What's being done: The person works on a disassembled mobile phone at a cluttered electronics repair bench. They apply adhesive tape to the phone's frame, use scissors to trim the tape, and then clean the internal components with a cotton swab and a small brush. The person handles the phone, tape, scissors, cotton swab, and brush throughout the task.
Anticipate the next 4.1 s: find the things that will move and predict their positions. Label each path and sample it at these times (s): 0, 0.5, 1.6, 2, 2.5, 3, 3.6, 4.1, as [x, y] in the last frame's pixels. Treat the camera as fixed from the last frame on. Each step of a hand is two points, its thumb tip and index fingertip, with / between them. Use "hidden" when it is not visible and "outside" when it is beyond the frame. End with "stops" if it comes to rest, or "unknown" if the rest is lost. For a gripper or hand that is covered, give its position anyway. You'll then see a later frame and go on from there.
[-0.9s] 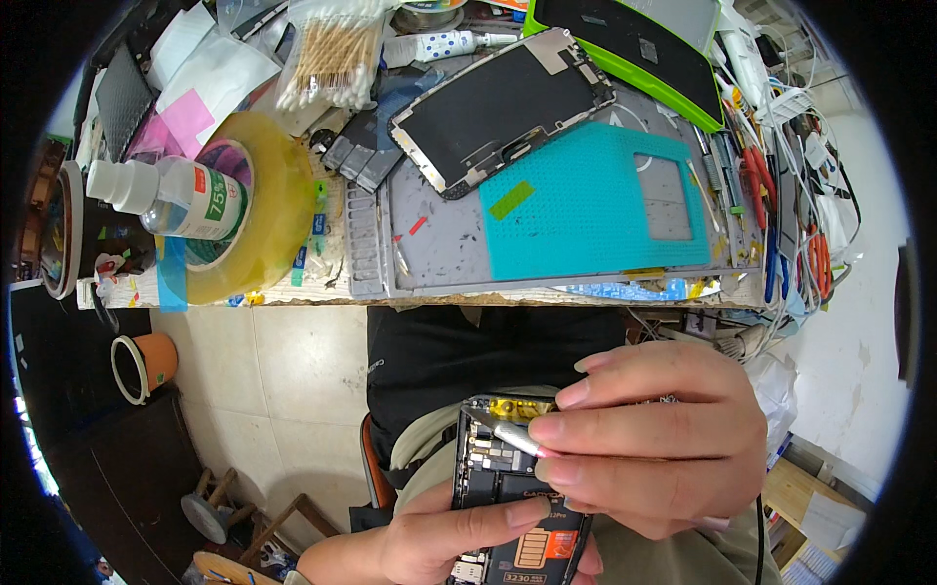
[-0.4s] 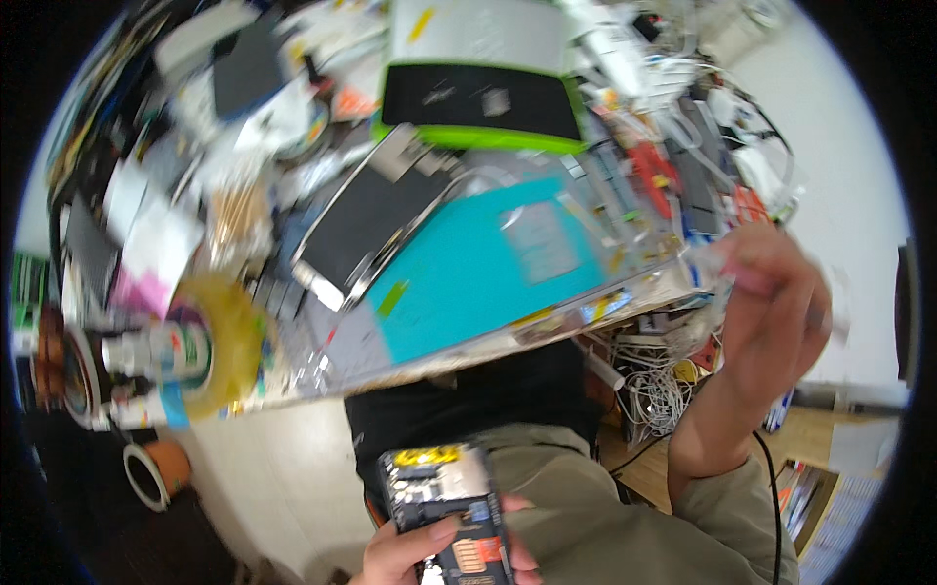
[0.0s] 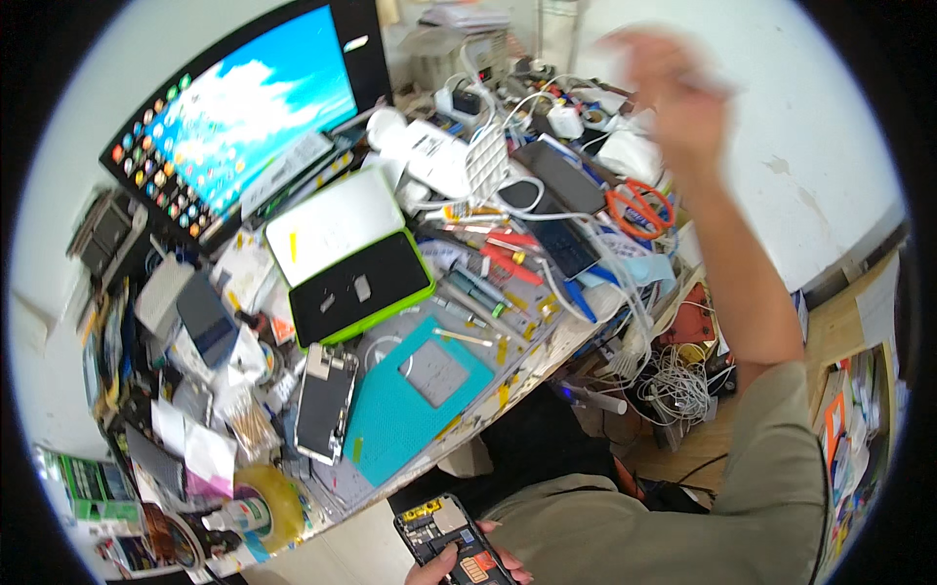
opened phone body with exposed battery: [454, 547] [434, 526] [389, 487] [346, 471] [359, 478] [360, 480] stops
detached phone screen assembly: [325, 402] [325, 402] [325, 402] [325, 402] [325, 402] [325, 402] [325, 402] [380, 418]
pink-handled craft knife: [688, 80] [472, 289] stops
black smartphone: [550, 230] [550, 230] [550, 230] [548, 217] [558, 196] [533, 206] stops
left hand: [444, 544]/[492, 520] [433, 536]/[472, 510] [373, 531]/[422, 482] [275, 473]/[347, 436] [291, 483]/[356, 439] [293, 488]/[356, 444] [310, 495]/[377, 443] [326, 499]/[395, 445]
right hand: [612, 82]/[604, 79] [527, 263]/[502, 245] [589, 319]/[587, 308] [560, 287]/[560, 268] [596, 220]/[581, 207] [548, 240]/[544, 237] [378, 393]/[298, 388] [431, 429]/[368, 382]

